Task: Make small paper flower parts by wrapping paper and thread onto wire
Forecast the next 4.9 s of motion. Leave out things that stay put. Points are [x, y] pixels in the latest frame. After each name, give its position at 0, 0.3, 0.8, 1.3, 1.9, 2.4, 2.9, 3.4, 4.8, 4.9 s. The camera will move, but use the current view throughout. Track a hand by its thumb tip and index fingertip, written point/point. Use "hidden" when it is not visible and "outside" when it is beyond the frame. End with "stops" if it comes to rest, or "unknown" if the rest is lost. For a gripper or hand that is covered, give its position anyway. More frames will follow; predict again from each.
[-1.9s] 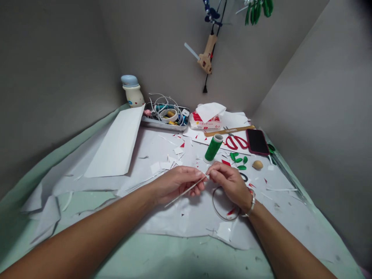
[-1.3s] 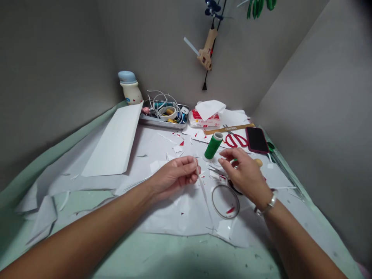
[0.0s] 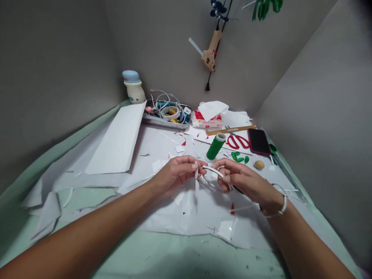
thin white tape roll: [215, 178] [218, 180] [220, 184] [219, 184] [225, 195] [221, 200] [220, 200] [221, 201] [207, 190] [207, 190]
red and white paper strip on wire: [196, 186] [199, 186] [196, 183] [198, 191] [196, 182] [202, 180] [206, 178] hidden [195, 171] [195, 172]
left hand: [201, 167]/[200, 169] [202, 168]/[202, 171] [201, 166]/[200, 168] [204, 171]/[203, 174] [204, 169]/[203, 169] [206, 175]/[211, 171] [209, 178]/[215, 173] [209, 178]/[216, 174] [201, 162]/[201, 160] [201, 162]/[201, 160]
right hand: [221, 178]/[215, 173] [216, 175]/[210, 175] [215, 174]/[209, 168] [211, 183]/[205, 175] [213, 175]/[216, 181] [211, 174]/[215, 182] [211, 173]/[214, 183] [211, 175]/[215, 184] [206, 180]/[204, 163] [207, 181]/[203, 166]

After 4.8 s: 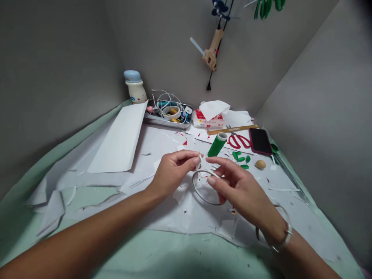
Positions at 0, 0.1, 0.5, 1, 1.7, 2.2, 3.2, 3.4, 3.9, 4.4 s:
thin white tape roll: [209, 188] [209, 188] [214, 189] [220, 194] [215, 191] [214, 190] [212, 190] [210, 190] [206, 186] [204, 186]
red and white paper strip on wire: [197, 170] [197, 170] [196, 175] [199, 176] [202, 174] stops
right hand: [207, 178]/[205, 161] [209, 179]/[205, 164] [213, 182]/[205, 169] [212, 184]/[204, 171] [209, 184]/[203, 170] [210, 183]/[202, 169] [210, 185]/[202, 165] [209, 185]/[202, 167] [209, 189]/[201, 164] [206, 194]/[200, 166]

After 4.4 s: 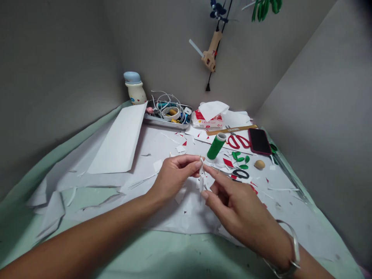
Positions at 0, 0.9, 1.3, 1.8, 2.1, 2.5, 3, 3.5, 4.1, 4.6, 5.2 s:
thin white tape roll: [203, 187] [208, 208] [209, 209] [208, 208] [207, 208] [202, 194] [205, 186] stops
red and white paper strip on wire: [201, 177] [205, 194] [206, 195] [205, 195] [204, 195] [203, 184] hidden hidden hidden hidden hidden
left hand: [204, 163]/[205, 161] [213, 179]/[218, 175] [214, 180]/[218, 178] [213, 180]/[217, 177] [213, 180]/[217, 178] [209, 175]/[216, 172] [205, 177]/[219, 175] [205, 177]/[221, 175] [205, 178]/[219, 175] stops
right hand: [205, 195]/[199, 166] [218, 180]/[212, 176] [218, 182]/[214, 180] [217, 180]/[215, 179] [218, 181]/[217, 183] [219, 179]/[214, 181] [215, 177]/[215, 186] [215, 178]/[217, 187] [214, 180]/[219, 185] stops

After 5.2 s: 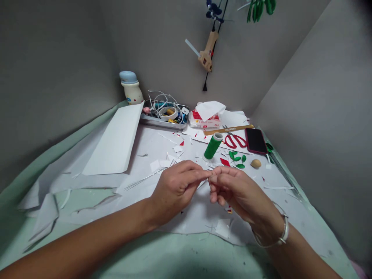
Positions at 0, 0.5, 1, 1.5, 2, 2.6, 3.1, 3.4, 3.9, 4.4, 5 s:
right hand: [208, 180]/[212, 185] [210, 179]/[213, 187] [210, 177]/[210, 181] [208, 176]/[206, 181] [208, 173]/[206, 178] [209, 172]/[208, 177] [207, 176]/[206, 179] stops

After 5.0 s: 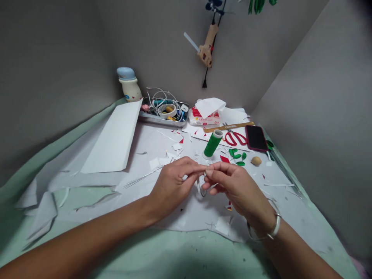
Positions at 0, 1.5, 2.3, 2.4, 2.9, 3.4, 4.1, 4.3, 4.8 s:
thin white tape roll: [202, 187] [203, 187] [203, 188] [204, 188] [204, 189] [201, 188] [206, 198] [208, 201] [210, 194]
red and white paper strip on wire: [202, 179] [202, 180] [203, 181] [203, 181] [198, 176] [195, 175] [195, 179] [194, 175] [191, 169]
left hand: [200, 173]/[211, 171] [198, 174]/[211, 172] [200, 175]/[212, 173] [201, 175]/[211, 173] [201, 162]/[203, 159] [199, 159]/[201, 157] [201, 162]/[203, 161] [199, 158]/[200, 157] [193, 151]/[194, 150]
right hand: [205, 173]/[204, 176] [207, 173]/[206, 177] [210, 177]/[209, 180] [211, 178]/[209, 180] [212, 176]/[212, 180] [202, 174]/[203, 163] [205, 171]/[204, 171] [205, 174]/[204, 178] [208, 183]/[207, 188]

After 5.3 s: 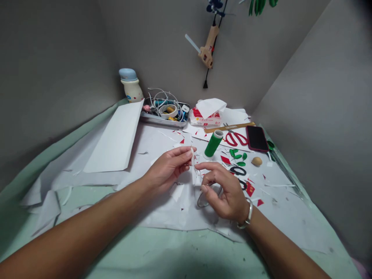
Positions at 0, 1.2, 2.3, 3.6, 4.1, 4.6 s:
thin white tape roll: [209, 195] [211, 196] [208, 197] [208, 197] [206, 197] [200, 181]
left hand: [195, 153]/[196, 151] [197, 161]/[196, 150] [197, 162]/[197, 145] [198, 163]/[197, 146] [198, 161]/[198, 145] [196, 159]/[197, 143]
right hand: [206, 187]/[205, 191] [205, 184]/[202, 186] [212, 186]/[210, 188] [210, 183]/[208, 188] [211, 179]/[210, 185] [215, 175]/[214, 184]

